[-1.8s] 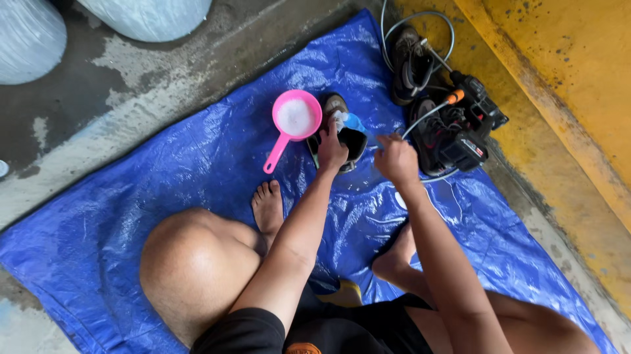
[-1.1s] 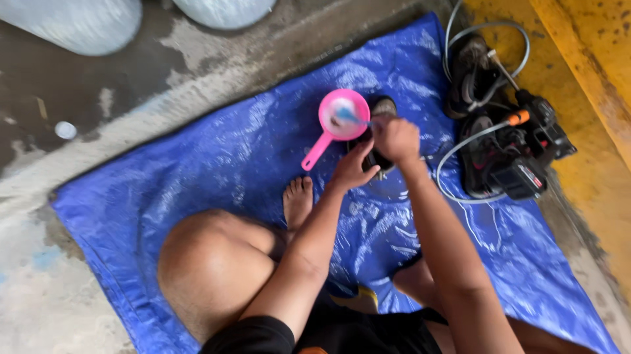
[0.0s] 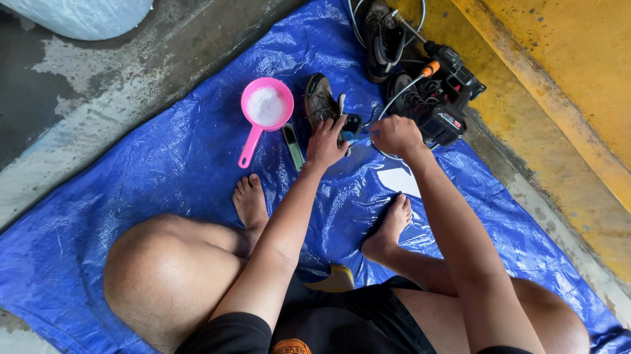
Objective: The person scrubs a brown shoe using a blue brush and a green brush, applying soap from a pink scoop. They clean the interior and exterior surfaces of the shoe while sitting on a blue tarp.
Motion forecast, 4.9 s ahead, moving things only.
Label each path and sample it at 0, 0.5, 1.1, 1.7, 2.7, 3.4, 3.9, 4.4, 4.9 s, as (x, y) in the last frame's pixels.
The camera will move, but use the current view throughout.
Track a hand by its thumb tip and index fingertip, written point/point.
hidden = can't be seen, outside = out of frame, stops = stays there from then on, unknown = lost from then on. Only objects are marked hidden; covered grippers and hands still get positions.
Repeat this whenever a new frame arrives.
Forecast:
brown hiking shoe: (325, 108) (331, 112) (333, 110) (333, 111) (324, 115) (322, 118) (325, 116) (320, 121) (316, 97)
blue brush: (359, 135) (337, 135) (335, 132) (329, 130) (321, 147) (320, 153) (328, 140) (334, 145) (332, 138)
left hand: (353, 143)/(350, 114) (325, 135)/(316, 115) (327, 127)/(323, 115) (316, 122)/(316, 117) (306, 131)/(311, 130) (304, 123)/(309, 131) (309, 127)/(313, 132) (325, 134)/(322, 139) (316, 119)/(310, 110)
right hand: (373, 138)/(371, 135) (342, 147)/(346, 151) (343, 154)/(341, 155) (334, 155)/(335, 146) (336, 166)/(332, 166) (335, 173)/(333, 165) (339, 161)/(337, 156) (345, 157)/(343, 160) (348, 157)/(344, 154)

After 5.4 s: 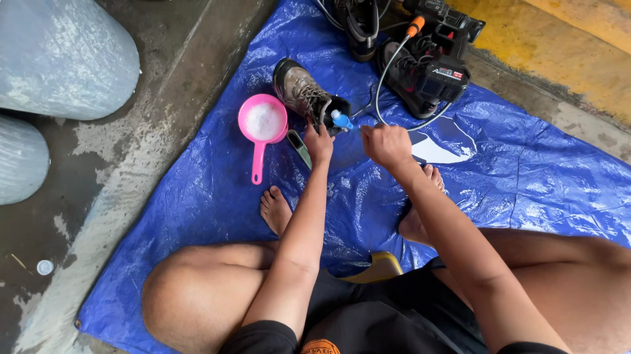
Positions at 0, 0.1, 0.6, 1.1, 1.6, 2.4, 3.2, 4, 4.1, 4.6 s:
brown hiking shoe: (309, 95) (308, 94) (316, 97) (311, 97) (309, 94) (313, 91) (328, 111) (332, 121) (329, 120) (325, 115)
blue brush: (346, 123) (345, 121) (340, 124) (337, 125) (336, 126) (337, 123) (345, 127) (342, 134) (333, 128) (333, 120)
left hand: (323, 121)/(310, 111) (324, 122)/(312, 112) (328, 123)/(312, 111) (320, 120)/(309, 110) (323, 122)/(309, 112) (322, 120)/(312, 110) (335, 126)/(336, 123) (313, 112)/(311, 105) (316, 112)/(317, 104) (336, 112)/(327, 106)
right hand: (363, 137)/(360, 136) (360, 140)/(361, 133) (348, 134)/(349, 139) (350, 134)/(352, 139) (343, 122)/(352, 123) (346, 132)/(349, 128) (350, 142)/(352, 131) (355, 146)/(353, 143) (336, 136)/(335, 133) (335, 128)/(334, 121)

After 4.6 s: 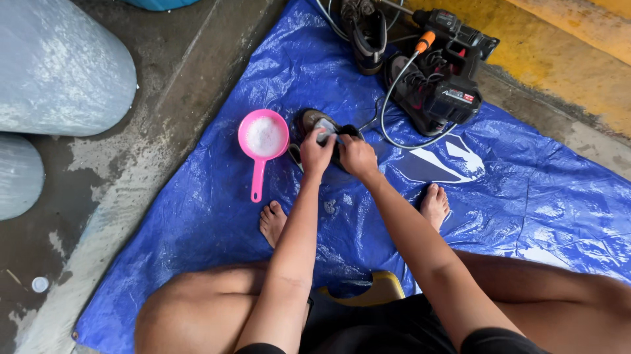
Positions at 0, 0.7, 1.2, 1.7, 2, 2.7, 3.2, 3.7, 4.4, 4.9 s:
blue brush: (335, 138) (348, 146) (342, 149) (350, 158) (344, 145) (341, 144) (340, 141) (342, 142) (338, 149) (345, 164)
left hand: (339, 131)/(329, 124) (332, 138)/(330, 126) (327, 138)/(326, 124) (330, 137)/(324, 123) (342, 144)/(325, 122) (339, 152)/(326, 124) stops
right hand: (337, 147)/(336, 139) (355, 161)/(357, 157) (360, 170)/(360, 164) (370, 175)/(368, 170) (349, 161)/(349, 153) (336, 148)/(335, 139) (335, 145)/(336, 138) (343, 156)/(346, 153) (346, 161)/(345, 158) (357, 167)/(360, 170)

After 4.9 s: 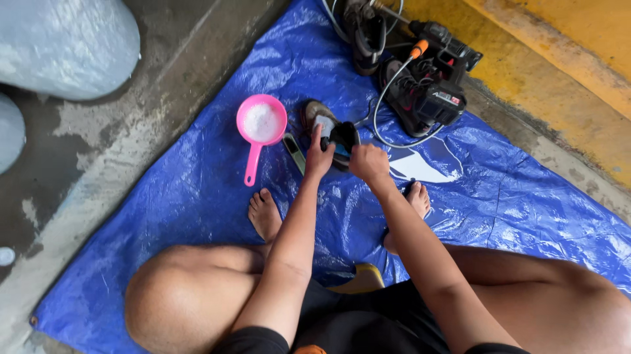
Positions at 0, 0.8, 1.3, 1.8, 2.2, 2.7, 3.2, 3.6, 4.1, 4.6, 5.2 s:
brown hiking shoe: (329, 131) (332, 127) (332, 130) (329, 131) (332, 132) (322, 120) (320, 123) (318, 122) (317, 121) (350, 119) (356, 119)
blue brush: (341, 156) (341, 141) (340, 138) (336, 143) (339, 142) (329, 132) (329, 139) (330, 145) (333, 147) (355, 143) (355, 123)
left hand: (338, 142)/(322, 118) (338, 141)/(323, 117) (344, 150)/(327, 126) (340, 150)/(325, 126) (337, 153)/(323, 129) (322, 130)/(319, 109) (335, 163)/(319, 119) (333, 162)/(320, 119) (337, 159)/(320, 116) (345, 160)/(357, 123) (337, 134)/(333, 113)
right hand: (354, 160)/(355, 163) (354, 158)/(354, 157) (349, 154)/(347, 152) (339, 151)/(337, 145) (335, 149)/(333, 141) (332, 144)/(333, 133) (339, 153)/(339, 151) (338, 153)/(342, 154) (343, 149)/(345, 152) (363, 149)/(358, 145) (369, 128)/(367, 122)

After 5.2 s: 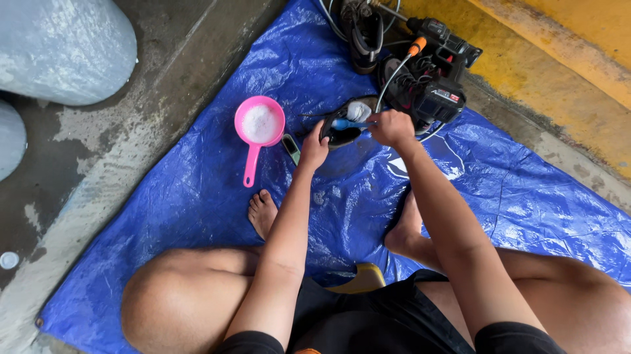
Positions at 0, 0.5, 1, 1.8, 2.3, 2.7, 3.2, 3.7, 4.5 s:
blue brush: (350, 124) (343, 136) (346, 131) (345, 132) (350, 138) (353, 128) (350, 125) (348, 138) (354, 134)
left hand: (332, 136)/(328, 115) (330, 135)/(326, 115) (325, 138)/(330, 116) (339, 146)/(340, 143) (342, 151)/(341, 146) (341, 150)/(340, 145) (339, 149)/(338, 144) (344, 153)/(343, 152) (347, 156)/(345, 152)
right hand: (364, 129)/(362, 123) (345, 138)/(345, 133) (357, 127)/(358, 124) (360, 130)/(358, 130) (364, 136)/(365, 139) (365, 135)/(368, 137) (366, 132)/(368, 131) (358, 139)/(361, 140) (366, 137)/(368, 140)

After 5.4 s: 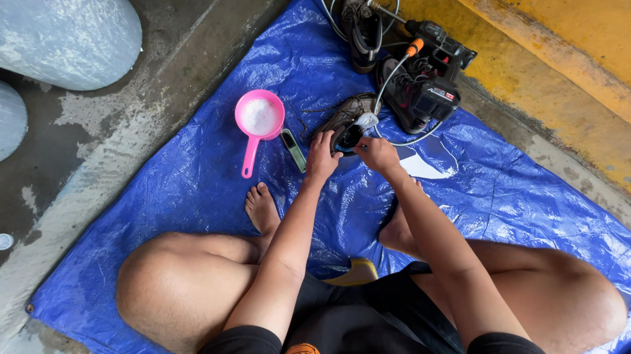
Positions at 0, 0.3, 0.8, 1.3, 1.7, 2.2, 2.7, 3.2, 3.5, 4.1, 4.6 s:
brown hiking shoe: (348, 122) (353, 121) (351, 123) (351, 123) (351, 123) (351, 123) (351, 122) (350, 119) (352, 120) (346, 119) (321, 123)
blue brush: (350, 148) (352, 147) (358, 143) (359, 144) (357, 144) (353, 147) (350, 149) (349, 140) (355, 147) (350, 137) (330, 146)
left hand: (347, 158)/(338, 131) (348, 160)/(339, 134) (347, 160)/(338, 134) (347, 158)/(338, 133) (346, 155)/(336, 131) (344, 156)/(335, 131) (347, 155)/(337, 131) (346, 151)/(334, 127) (345, 139)/(335, 125) (338, 142)/(331, 139) (320, 135)/(315, 142)
right hand: (351, 153)/(353, 151) (361, 147)/(363, 148) (371, 145)/(375, 145) (372, 144)/(375, 144) (370, 146)/(373, 145) (364, 147)/(365, 148) (359, 151)/(360, 150) (355, 146)/(364, 148) (353, 152)/(356, 149) (355, 141)/(363, 143) (348, 164)/(344, 158)

